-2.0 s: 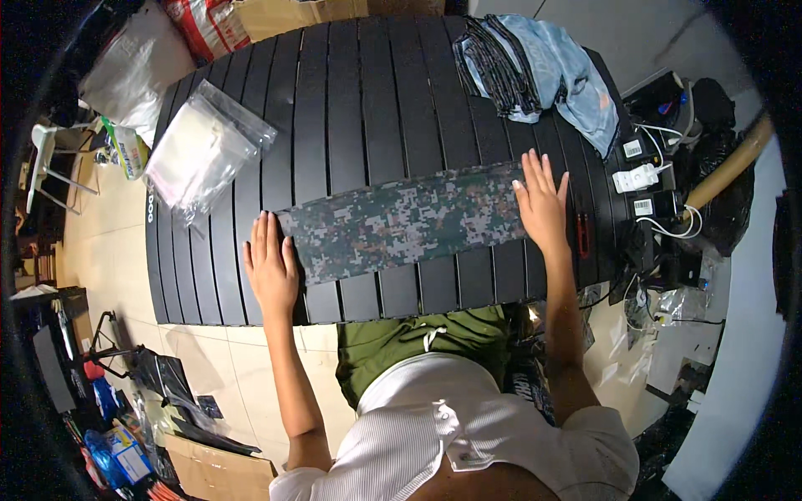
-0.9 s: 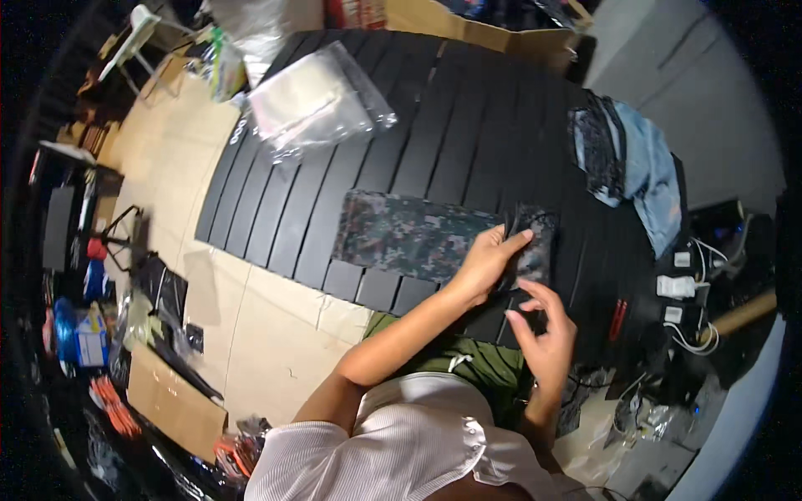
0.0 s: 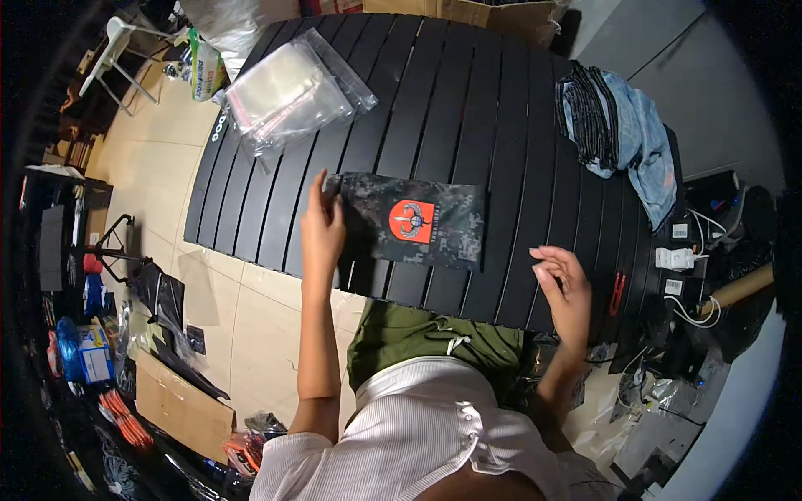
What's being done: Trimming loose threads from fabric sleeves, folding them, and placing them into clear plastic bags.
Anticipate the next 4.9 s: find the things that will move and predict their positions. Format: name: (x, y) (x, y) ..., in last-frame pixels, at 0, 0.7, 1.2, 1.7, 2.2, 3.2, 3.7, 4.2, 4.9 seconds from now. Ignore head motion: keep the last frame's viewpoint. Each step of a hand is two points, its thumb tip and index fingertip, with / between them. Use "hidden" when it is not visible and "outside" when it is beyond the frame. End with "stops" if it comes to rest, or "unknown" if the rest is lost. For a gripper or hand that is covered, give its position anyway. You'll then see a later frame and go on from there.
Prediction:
camouflage fabric sleeves: (406, 222) (448, 246) (456, 253) (452, 236) (449, 247) (477, 227) (476, 233) (478, 240) (481, 240)
left hand: (342, 200)/(329, 178) (436, 334)/(454, 306) (416, 277)/(419, 268) (423, 199)/(411, 193) (433, 214)/(428, 194) (428, 258)/(435, 247) (428, 239)/(419, 230) (438, 262)/(435, 249) (455, 282)/(463, 243)
right hand: (540, 267)/(540, 248) (488, 341)/(495, 322) (490, 290)/(502, 265) (485, 205)/(486, 196) (473, 233)/(482, 211) (494, 280)/(498, 272) (487, 285)/(501, 271) (508, 282)/(512, 276) (523, 268)/(529, 262)

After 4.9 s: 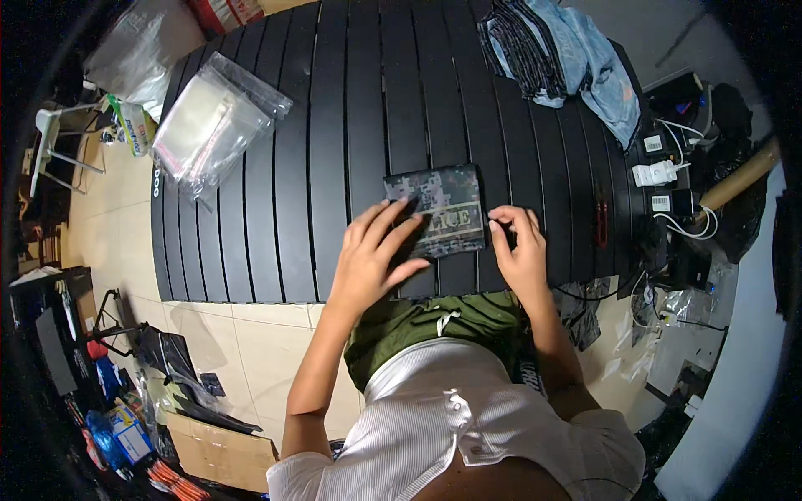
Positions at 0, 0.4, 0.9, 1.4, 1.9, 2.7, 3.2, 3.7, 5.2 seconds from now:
left hand: (422, 262)/(418, 220) (456, 248)/(461, 224) (447, 226)/(448, 209) (418, 243)/(411, 227) (401, 221)/(386, 221) (401, 249)/(396, 220) (386, 251)/(362, 200) (260, 180)/(245, 162) (305, 242)/(276, 227)
right hand: (491, 226)/(495, 219) (492, 226)/(489, 211) (485, 229)/(485, 221) (498, 224)/(495, 228) (472, 220)/(481, 219) (467, 247)/(476, 210) (458, 267)/(474, 200) (453, 261)/(438, 244) (466, 243)/(459, 231)

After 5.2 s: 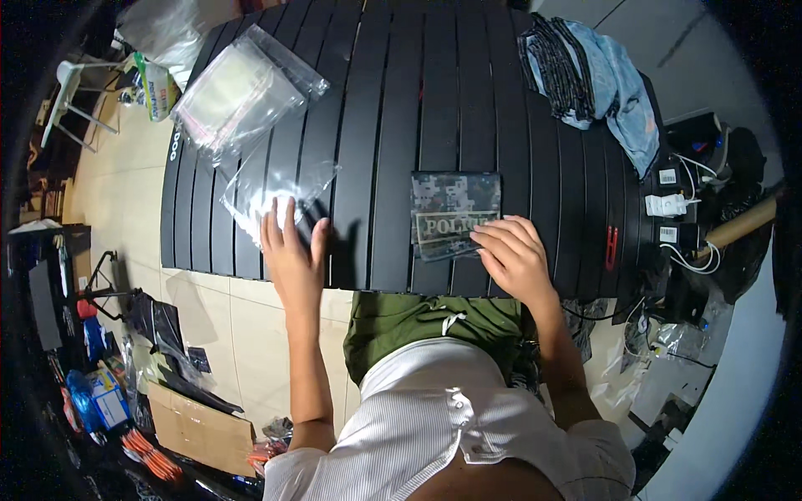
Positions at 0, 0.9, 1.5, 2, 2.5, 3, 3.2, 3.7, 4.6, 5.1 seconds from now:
camouflage fabric sleeves: (456, 215) (460, 177) (457, 176) (461, 176) (456, 177) (457, 177) (457, 174) (454, 178) (457, 201) (457, 201)
left hand: (325, 225)/(298, 206) (420, 251)/(434, 221) (413, 243)/(430, 212) (437, 146)/(432, 145) (435, 120)/(432, 103) (427, 101)/(426, 93) (421, 107)/(421, 94) (432, 108)/(422, 95) (402, 235)/(416, 219) (418, 244)/(418, 226)
right hand: (484, 248)/(479, 235) (500, 112)/(494, 107) (496, 203)/(474, 169) (495, 181)/(498, 143) (498, 132)/(504, 109) (501, 122)/(506, 106) (510, 122)/(513, 108) (487, 130)/(498, 115) (502, 235)/(490, 225) (485, 245)/(482, 231)

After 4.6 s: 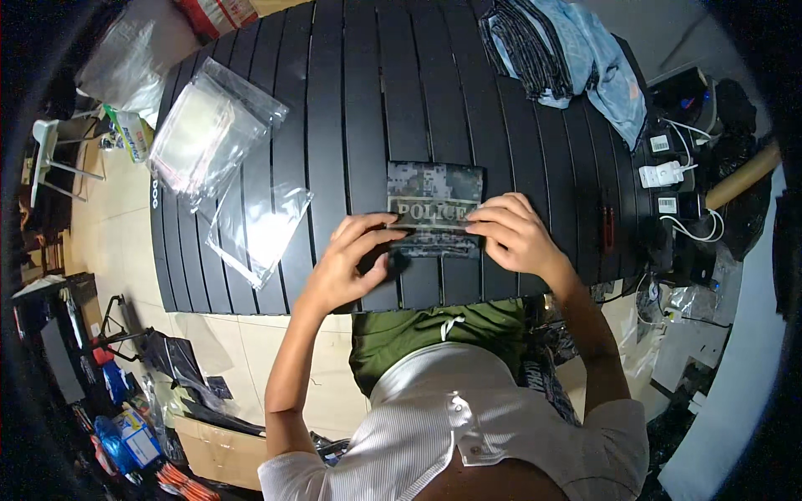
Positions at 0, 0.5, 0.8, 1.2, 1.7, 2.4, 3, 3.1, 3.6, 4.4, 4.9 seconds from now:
camouflage fabric sleeves: (434, 209) (434, 209) (432, 211) (435, 210) (438, 208) (437, 209) (452, 208) (452, 208) (472, 202) stops
clear plastic bag: (258, 229) (258, 229) (258, 229) (258, 229) (258, 229) (258, 229) (258, 229) (258, 229) (307, 225) (377, 217) (381, 128)
left hand: (383, 253)/(394, 235) (401, 259)/(398, 241) (411, 255)/(400, 230) (407, 237)/(396, 224) (404, 233)/(401, 222) (433, 251)/(410, 205) (312, 246)/(283, 223) (256, 253)/(230, 243) (280, 247)/(268, 238) (381, 247)/(377, 224) (275, 198)/(286, 168)
right hand: (488, 235)/(474, 228) (471, 248)/(465, 236) (471, 250)/(464, 239) (474, 248)/(467, 232) (487, 238)/(478, 225) (474, 231)/(470, 187) (486, 228)/(489, 186) (459, 258)/(453, 216) (492, 238)/(489, 229) (396, 234)/(396, 191) (537, 243)/(518, 219)

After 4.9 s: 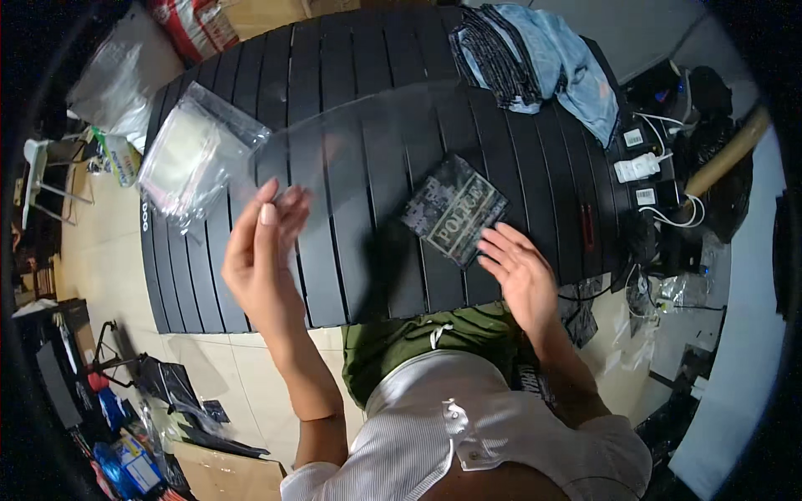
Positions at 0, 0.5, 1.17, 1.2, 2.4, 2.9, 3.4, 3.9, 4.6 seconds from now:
camouflage fabric sleeves: (455, 210) (465, 211) (474, 220) (475, 222) (493, 210) (483, 213) (453, 214) (443, 193) (434, 211)
clear plastic bag: (357, 144) (406, 141) (300, 79) (303, 67) (414, 159) (412, 182) (424, 192) (446, 193) (439, 214)
left hand: (264, 214)/(273, 186) (410, 167)/(418, 170) (298, 136)/(281, 115) (311, 132)/(291, 103) (433, 197)/(448, 174) (452, 233)/(457, 197) (464, 241)/(466, 206) (485, 279)/(472, 234) (413, 234)/(410, 208)
right hand: (517, 246)/(497, 225) (490, 220)/(483, 219) (498, 220)/(484, 204) (499, 224)/(483, 208) (521, 196)/(497, 189) (511, 198)/(484, 192) (490, 213)/(467, 200) (481, 205)/(463, 198) (462, 235)/(443, 205)

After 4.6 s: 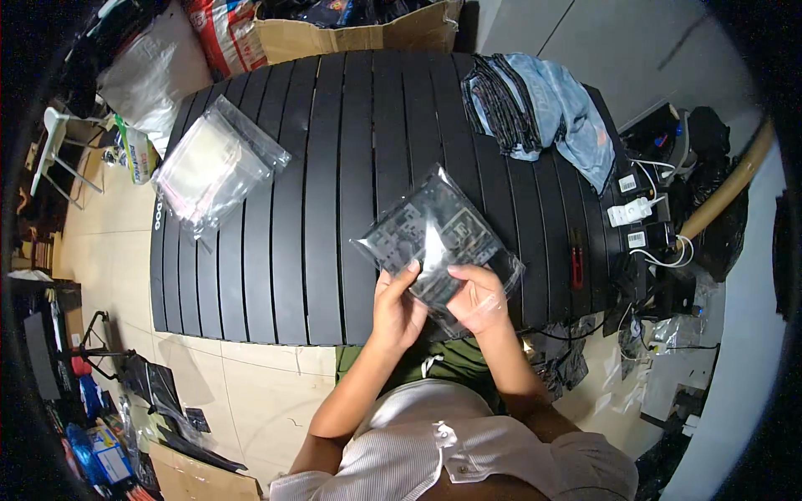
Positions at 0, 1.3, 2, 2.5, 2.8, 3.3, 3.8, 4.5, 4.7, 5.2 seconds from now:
camouflage fabric sleeves: (434, 244) (438, 287) (437, 291) (436, 292) (437, 291) stops
clear plastic bag: (437, 248) (433, 274) (436, 282) (437, 284) (438, 283) (440, 282) (436, 277) stops
thin adhesive backing strip: hidden (430, 223) (424, 230) (397, 235) (398, 236) (459, 223) (505, 241) (373, 339) (335, 361) hidden
left hand: (412, 264)/(412, 241) (395, 267)/(378, 240) (388, 249)/(372, 244) (390, 249)/(386, 241) (391, 249)/(390, 240) (387, 248)/(385, 243) (404, 258)/(391, 224) (369, 346)/(372, 344) (331, 356)/(337, 353) (332, 350)/(320, 339)
right hand: (457, 269)/(442, 240) (486, 236)/(488, 224) (447, 242)/(453, 238) (406, 248)/(403, 233) (405, 244)/(404, 235) (490, 208)/(490, 203) (539, 228)/(533, 228) (387, 311)/(375, 293) (380, 330)/(363, 312) (352, 354)/(337, 350)

